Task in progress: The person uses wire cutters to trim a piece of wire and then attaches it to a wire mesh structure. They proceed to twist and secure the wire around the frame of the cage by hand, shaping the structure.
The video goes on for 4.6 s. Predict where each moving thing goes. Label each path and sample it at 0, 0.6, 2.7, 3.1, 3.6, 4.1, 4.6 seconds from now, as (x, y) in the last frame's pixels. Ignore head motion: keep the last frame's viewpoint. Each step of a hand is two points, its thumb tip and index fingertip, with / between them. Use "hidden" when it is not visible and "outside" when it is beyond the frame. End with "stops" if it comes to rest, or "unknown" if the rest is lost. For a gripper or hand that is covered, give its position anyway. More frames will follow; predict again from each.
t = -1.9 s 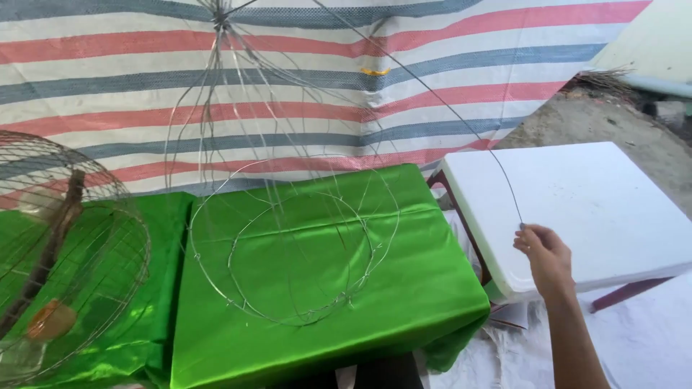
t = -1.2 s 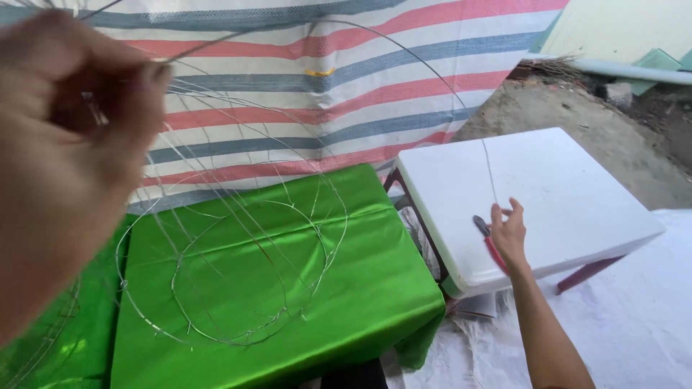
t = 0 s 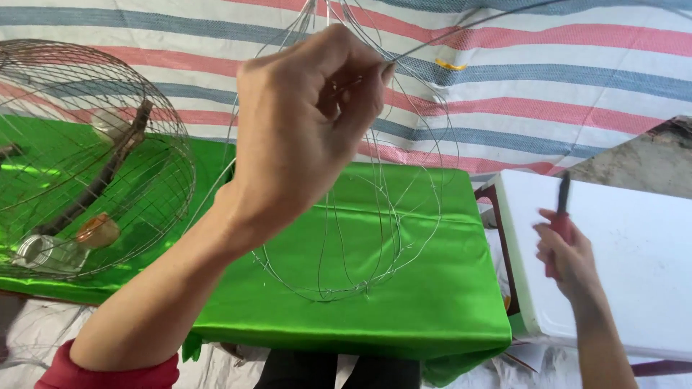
red-handled wire cutters: (560, 224) (482, 154) hidden (304, 248) (306, 245) (312, 252) (307, 251)
long strand of silver wire: (492, 17) outside outside (187, 122) (301, 153) (318, 157) (320, 158)
left hand: (383, 71)/(376, 97) (179, 16)/(167, 45) outside (178, 157)/(180, 162) (266, 227)/(268, 231) (277, 236)/(278, 239) (277, 242)/(277, 244)
right hand: (540, 230)/(540, 216) (453, 161)/(468, 153) unknown

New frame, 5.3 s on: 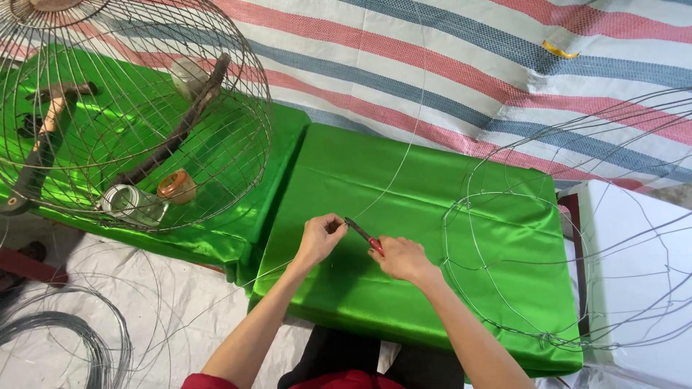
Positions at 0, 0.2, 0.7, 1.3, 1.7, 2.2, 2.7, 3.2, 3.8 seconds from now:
red-handled wire cutters: (373, 243) (371, 243) (369, 246) (366, 247) (368, 243) (356, 224) stops
long strand of silver wire: (410, 144) (410, 142) (406, 143) (405, 141) (406, 143) (395, 141) (390, 138) (385, 137) hidden
left hand: (345, 229)/(346, 231) (341, 219)/(346, 231) (354, 220)/(349, 232) (352, 221)/(343, 239) (353, 221)/(342, 216) (389, 214)/(374, 224) (388, 220)/(374, 230) (384, 216)/(373, 229) (378, 213)/(369, 229)
right hand: (371, 257)/(379, 261) (368, 256)/(377, 259) (364, 261)/(370, 266) (364, 262)/(370, 269) (365, 259)/(370, 265) (356, 237)/(360, 237) (353, 250)/(361, 248) (357, 250)/(361, 253) (362, 248)/(365, 254)

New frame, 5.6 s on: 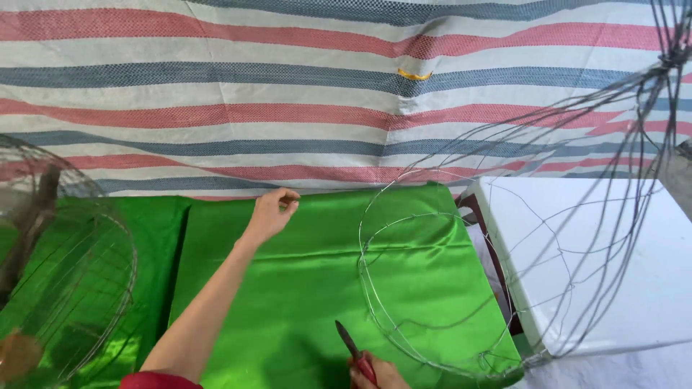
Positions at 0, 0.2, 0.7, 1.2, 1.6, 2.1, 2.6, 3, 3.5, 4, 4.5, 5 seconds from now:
red-handled wire cutters: (359, 359) (374, 387) outside outside outside (577, 262) (579, 282) stops
unfinished silver wire cage frame: (519, 221) (519, 221) (519, 221) (519, 221) (519, 221) (519, 221) (519, 221) (501, 227) (367, 191) (316, 205) (313, 198) (315, 197)
left hand: (296, 205)/(299, 199) (299, 250)/(303, 238) (296, 325)/(285, 301) (322, 293)/(312, 267) (338, 293)/(335, 280) (341, 304)/(341, 291) (345, 278)/(338, 271) (394, 288)/(381, 255) (246, 270)/(247, 234) (222, 279)/(233, 258) stops
right hand: (349, 370)/(346, 369) outside outside outside (678, 259)/(682, 265) (565, 261)/(588, 267) (629, 248)/(594, 238) (604, 248)/(571, 239) (483, 236)/(477, 218) (454, 228)/(442, 219) (430, 266)/(428, 256) (427, 275)/(423, 267)

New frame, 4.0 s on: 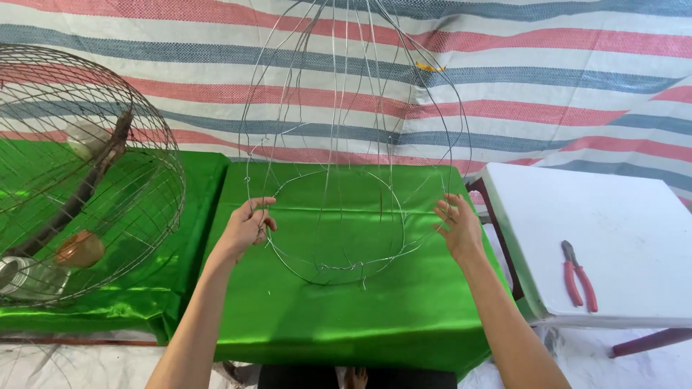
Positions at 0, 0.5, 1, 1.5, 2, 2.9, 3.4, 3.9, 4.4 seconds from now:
right hand: (457, 195)/(447, 194) (436, 249)/(435, 241) (432, 256)/(429, 248) stops

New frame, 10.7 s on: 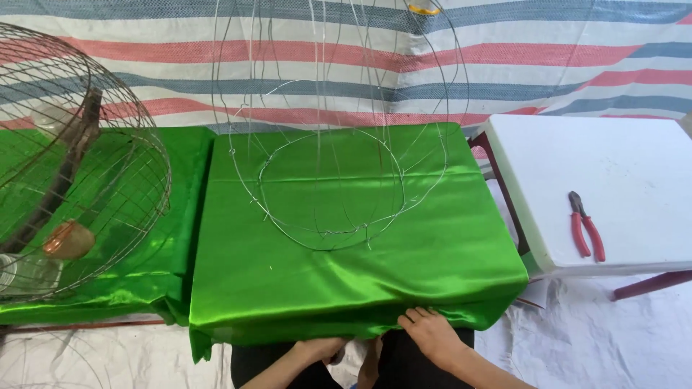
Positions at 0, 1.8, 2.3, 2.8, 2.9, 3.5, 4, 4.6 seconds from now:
long strand of silver wire: hidden hidden hidden hidden hidden (501, 131) (509, 192) (510, 196)
left hand: (356, 387)/outside (346, 359)/(368, 365) outside (310, 122)/(312, 83) (291, 193)/(296, 181) (330, 231)/(309, 208) (337, 213)/(341, 209) (325, 216)/(328, 216)

